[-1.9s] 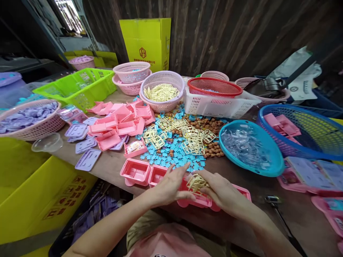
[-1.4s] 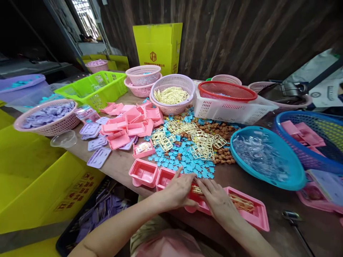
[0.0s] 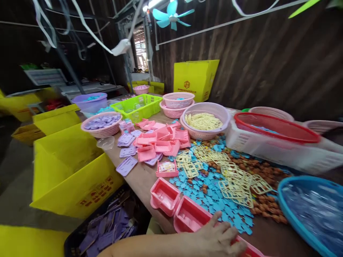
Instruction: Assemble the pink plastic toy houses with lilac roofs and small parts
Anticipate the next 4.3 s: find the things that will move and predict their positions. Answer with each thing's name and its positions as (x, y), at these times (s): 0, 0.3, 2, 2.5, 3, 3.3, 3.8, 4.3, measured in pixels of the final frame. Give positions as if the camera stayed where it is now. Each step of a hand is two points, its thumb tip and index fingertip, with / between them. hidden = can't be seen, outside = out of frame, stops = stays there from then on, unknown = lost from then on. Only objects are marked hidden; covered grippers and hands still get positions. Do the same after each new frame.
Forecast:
stack of cream plastic frames: hidden hidden hidden hidden (246, 221) (224, 195) (227, 191) (238, 202)
left hand: outside/(240, 244) outside/(243, 235) (186, 163)/(184, 159) (188, 161)/(187, 157) (193, 156)/(196, 158) (221, 190)/(224, 198) (230, 198)/(227, 197) (225, 200)/(226, 202)

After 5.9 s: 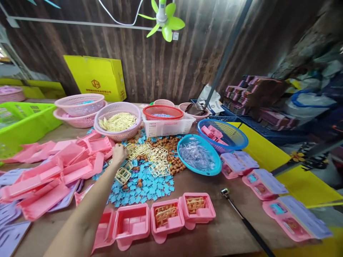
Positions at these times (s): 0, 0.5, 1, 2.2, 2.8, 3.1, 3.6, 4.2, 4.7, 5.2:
stack of cream plastic frames: hidden (170, 183) (153, 191) (153, 197) (153, 188) (145, 199) (151, 188) (152, 190) (196, 174) (203, 176)
small clear sticker packet: (85, 195) (85, 195) (85, 195) (90, 192) (81, 199) (124, 204) hidden hidden hidden hidden
left hand: (126, 149)/(126, 149) (137, 159)/(135, 164) (126, 180)/(130, 181) (93, 189)/(92, 188) (96, 182)/(95, 186) (136, 185)/(134, 193) (142, 184)/(146, 191) (148, 186)/(149, 193) (172, 175)/(173, 170) (172, 163)/(169, 160)

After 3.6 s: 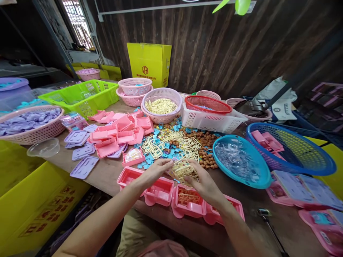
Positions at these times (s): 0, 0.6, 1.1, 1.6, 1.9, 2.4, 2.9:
stack of cream plastic frames: (183, 169) (183, 171) (234, 177) (243, 182) (253, 192) (182, 179) (158, 179)
left hand: (177, 162)/(177, 170) (182, 166)/(179, 173) (201, 169)/(203, 165) (202, 158)/(200, 154) (205, 155)/(203, 150) (180, 174)/(181, 178) (153, 196)/(154, 176)
right hand: (184, 175)/(181, 169) (182, 176)/(181, 165) (231, 176)/(232, 175) (240, 182)/(240, 180) (247, 190)/(247, 187) (183, 185)/(178, 179) (161, 184)/(157, 179)

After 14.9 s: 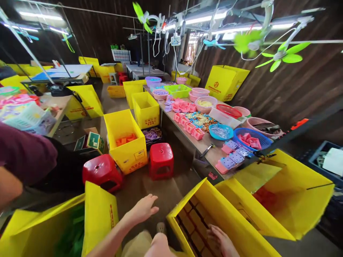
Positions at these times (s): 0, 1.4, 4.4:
left hand: (155, 209)/(156, 199) (171, 135)/(171, 136) (169, 124)/(171, 125)
right hand: (206, 214)/(206, 217) (199, 142)/(197, 147) (194, 119)/(195, 122)

